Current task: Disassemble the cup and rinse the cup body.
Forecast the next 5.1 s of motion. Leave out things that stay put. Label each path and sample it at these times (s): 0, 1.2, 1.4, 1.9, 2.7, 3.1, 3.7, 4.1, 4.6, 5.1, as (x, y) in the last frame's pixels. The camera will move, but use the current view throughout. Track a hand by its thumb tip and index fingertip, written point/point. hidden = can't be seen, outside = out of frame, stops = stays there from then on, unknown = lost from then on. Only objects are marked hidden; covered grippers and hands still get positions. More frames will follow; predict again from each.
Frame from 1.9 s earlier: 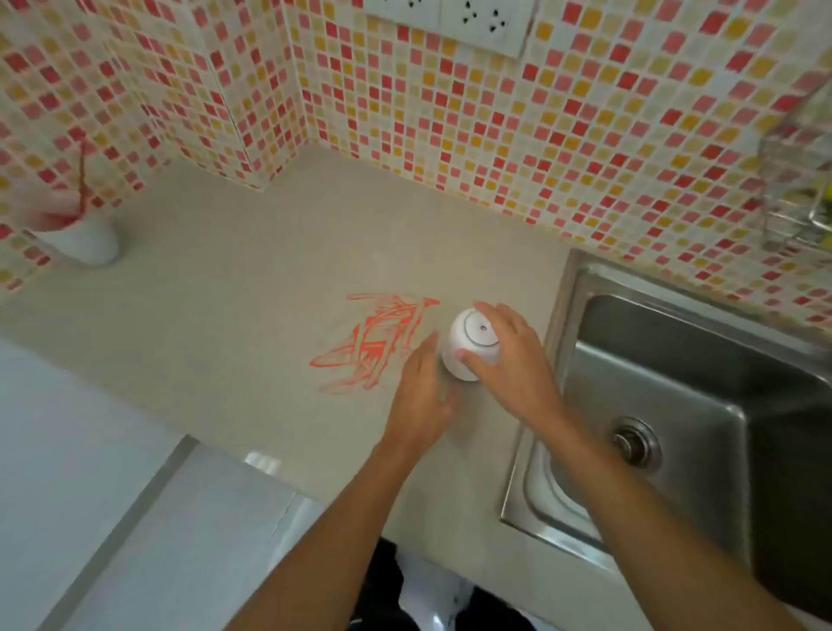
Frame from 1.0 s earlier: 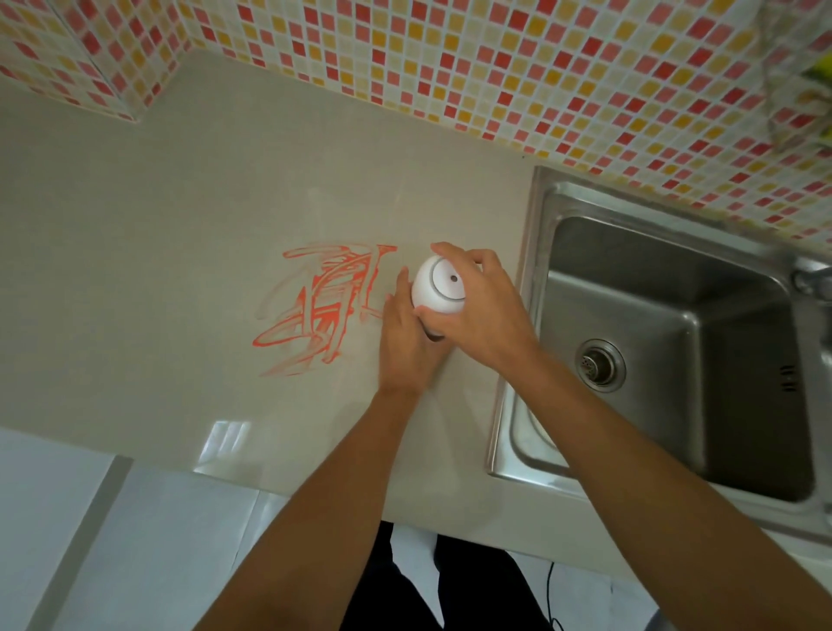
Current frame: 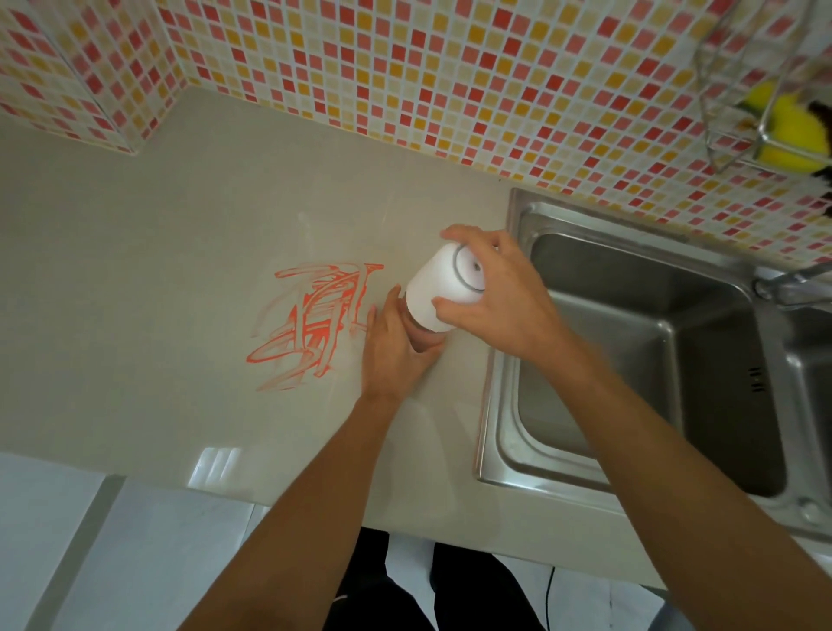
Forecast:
white cylindrical cup cover: (443, 286) (458, 279) stops
clear plastic cup body: (420, 328) (401, 326) (456, 360) (597, 413) (605, 386) (638, 374) (825, 312) outside outside outside
chrome faucet handle: hidden hidden hidden (782, 296) (782, 296) (782, 296) (782, 296) (766, 293) (757, 292) (755, 294)
left hand: (444, 342)/(395, 292) (430, 350)/(383, 301) (479, 389)/(445, 331) (599, 448)/(592, 384) (570, 405)/(604, 369) (616, 404)/(633, 361) outside/(814, 286) outside/(819, 275) outside outside
right hand: (437, 304)/(447, 228) (441, 322)/(486, 259) (518, 354)/(535, 316) (661, 469)/(649, 458) (661, 468)/(648, 470) (675, 461)/(661, 456) outside (811, 312)/(800, 296) (809, 300)/(793, 293) (807, 301)/(788, 298)

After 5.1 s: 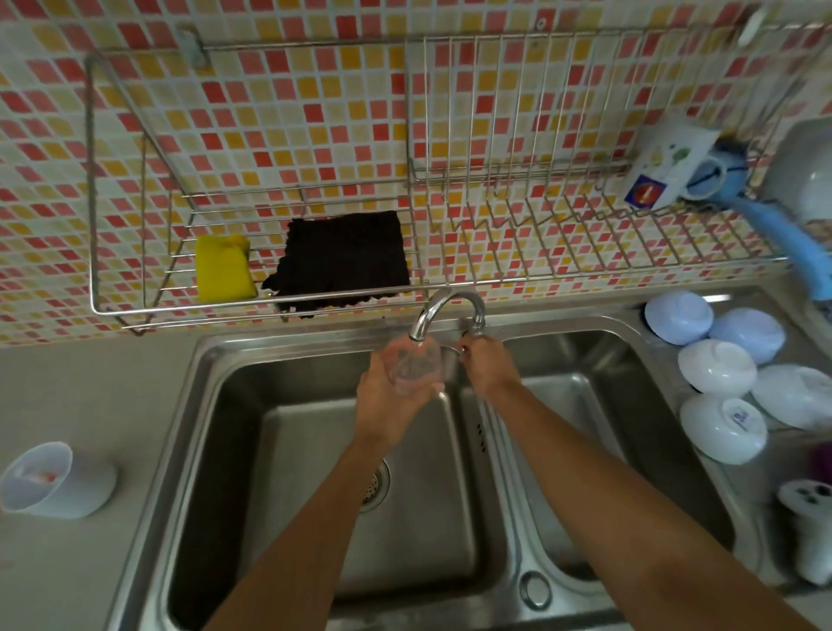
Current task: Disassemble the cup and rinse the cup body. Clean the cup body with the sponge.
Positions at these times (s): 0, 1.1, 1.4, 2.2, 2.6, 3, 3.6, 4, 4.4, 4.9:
clear plastic cup body: (413, 364) (417, 368) (416, 369) (380, 466) (375, 471) (347, 479) (190, 432) (164, 412) (166, 407) (254, 403)
yellow sponge: (224, 268) (224, 268) (224, 268) (224, 268) (224, 268) (224, 268) (224, 268) (201, 249) (164, 302) (269, 427)
left hand: (442, 391)/(415, 353) (446, 393)/(411, 348) (442, 395)/(406, 353) (390, 481)/(367, 444) (353, 482)/(363, 445) (322, 496)/(338, 457) (211, 448)/(170, 403) (177, 440)/(139, 391) (174, 443)/(140, 379) (253, 445)/(237, 388)
right hand: (468, 351)/(458, 352) (487, 342)/(477, 343) (493, 344)/(489, 337) (477, 504)/(466, 461) (478, 505)/(468, 462) (456, 488)/(463, 444) (206, 307)/(195, 271) (195, 265)/(208, 244) (145, 313)/(141, 278) (282, 447)/(258, 433)

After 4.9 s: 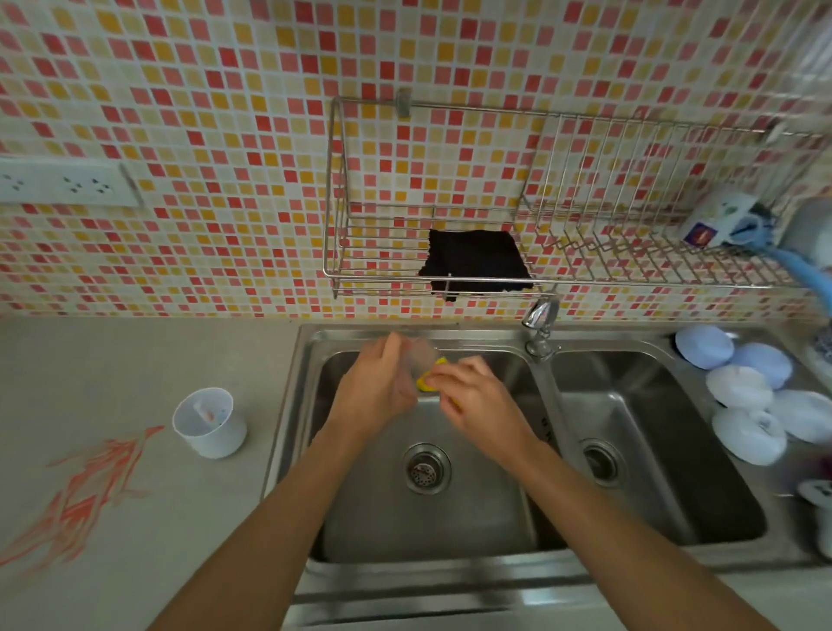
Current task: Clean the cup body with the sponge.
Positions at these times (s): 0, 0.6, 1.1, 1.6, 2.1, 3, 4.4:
clear plastic cup body: (417, 359) (439, 358) (444, 359) (430, 363) (443, 368) (433, 366) (346, 382)
yellow sponge: (430, 377) (463, 395) (463, 368) (456, 391) (450, 386) (454, 395) (366, 390)
left hand: (414, 392)/(405, 346) (440, 377)/(427, 343) (456, 394)/(440, 336) (441, 393)/(427, 336) (444, 399)/(443, 339) (440, 395)/(420, 339) (350, 413)/(360, 365)
right hand: (442, 392)/(426, 379) (463, 391)/(447, 375) (471, 382)/(460, 377) (463, 390)/(444, 377) (465, 391)/(445, 385) (454, 390)/(436, 376) (378, 413)/(365, 404)

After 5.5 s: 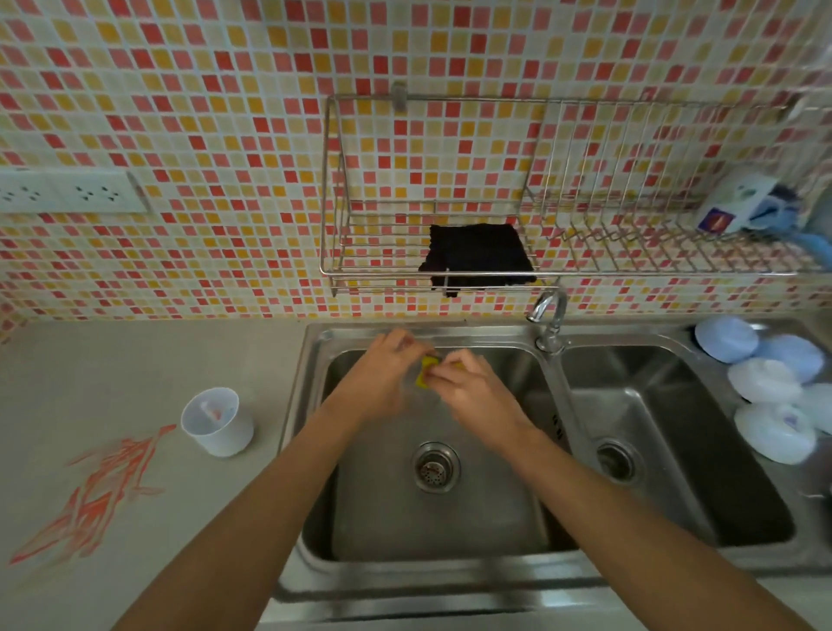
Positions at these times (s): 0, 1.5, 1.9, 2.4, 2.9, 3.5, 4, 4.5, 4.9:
clear plastic cup body: (416, 371) (437, 358) (439, 362) (442, 366) (438, 346) (442, 352) (449, 358) (442, 347) (434, 349)
yellow sponge: (426, 370) (448, 353) (450, 360) (451, 372) (446, 362) (441, 371) (453, 374) (459, 359) (451, 382)
left hand: (415, 397)/(435, 348) (441, 387)/(441, 332) (444, 385)/(447, 331) (444, 393)/(460, 341) (454, 377)/(424, 322) (441, 380)/(441, 321) (447, 379)/(455, 325) (449, 379)/(443, 316) (439, 381)/(429, 319)
right hand: (453, 402)/(431, 389) (470, 380)/(446, 365) (472, 387)/(448, 375) (467, 397)/(450, 388) (453, 377)/(443, 373) (454, 376)/(437, 365) (467, 380)/(446, 373) (470, 376)/(456, 371) (445, 375)/(428, 362)

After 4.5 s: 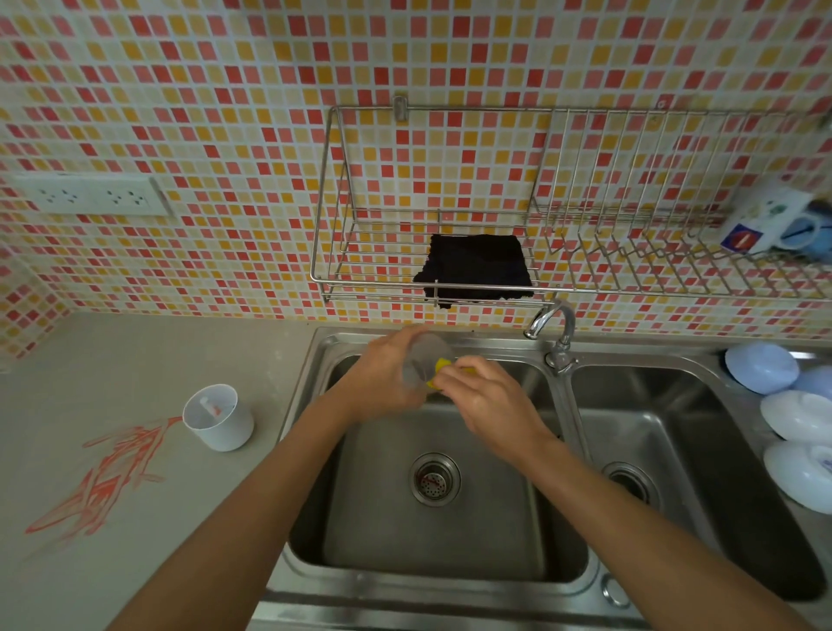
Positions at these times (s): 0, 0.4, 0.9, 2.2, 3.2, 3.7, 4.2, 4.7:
clear plastic cup body: (425, 359) (418, 361) (423, 368) (400, 379) (408, 384) (391, 375) (343, 384) (327, 395)
yellow sponge: (442, 372) (430, 396) (431, 405) (413, 392) (426, 393) (394, 397) (341, 411) (337, 427)
left hand: (429, 393)/(428, 327) (420, 394)/(415, 330) (415, 398)/(433, 339) (408, 418)/(410, 350) (419, 424)/(414, 351) (397, 415)/(392, 344) (334, 423)/(346, 355) (323, 436)/(330, 363)
right hand: (452, 391)/(439, 385) (424, 388)/(408, 374) (427, 395)/(411, 382) (426, 408)/(409, 397) (449, 414)/(427, 401) (406, 402)/(389, 388) (354, 410)/(336, 399) (338, 416)/(331, 403)

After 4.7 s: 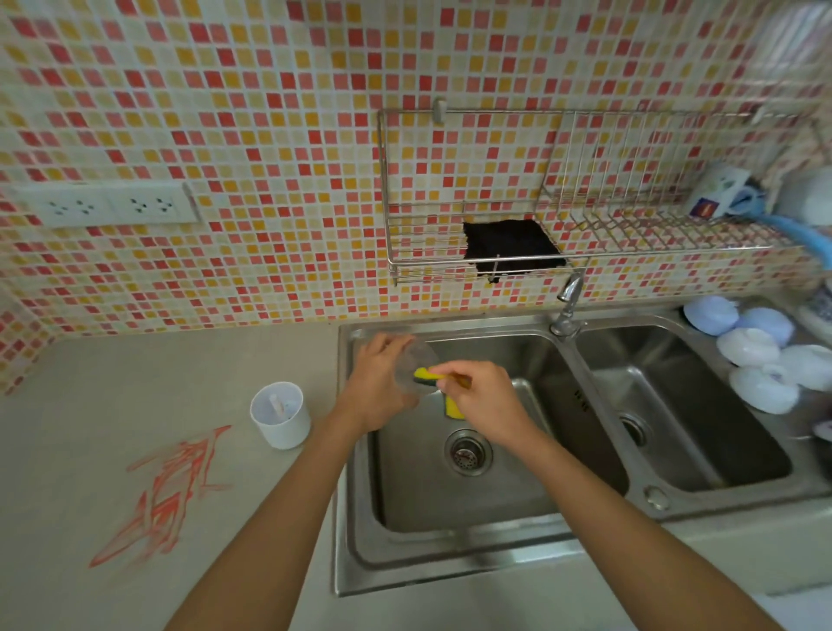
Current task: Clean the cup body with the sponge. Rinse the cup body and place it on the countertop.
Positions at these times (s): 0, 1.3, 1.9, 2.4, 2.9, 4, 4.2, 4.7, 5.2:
clear plastic cup body: (416, 366) (404, 334) (472, 356) (563, 341) (568, 317) (557, 332) (550, 332) (558, 334) (550, 347)
yellow sponge: (439, 388) (427, 254) (436, 246) stops
left hand: (419, 402)/(412, 337) (423, 361)/(404, 297) (488, 387)/(465, 331) (586, 364)/(548, 320) (591, 337)/(559, 311) (580, 349)/(543, 318) (574, 353)/(537, 318) (579, 356)/(543, 316) (570, 373)/(537, 326)
right hand: (441, 378)/(430, 368) (434, 232)/(417, 235) (588, 324)/(586, 314) (589, 323)/(580, 327) (566, 328)/(557, 327) (568, 325)/(565, 327) (581, 319)/(575, 325) (588, 319)/(578, 321) (595, 327)/(585, 326)

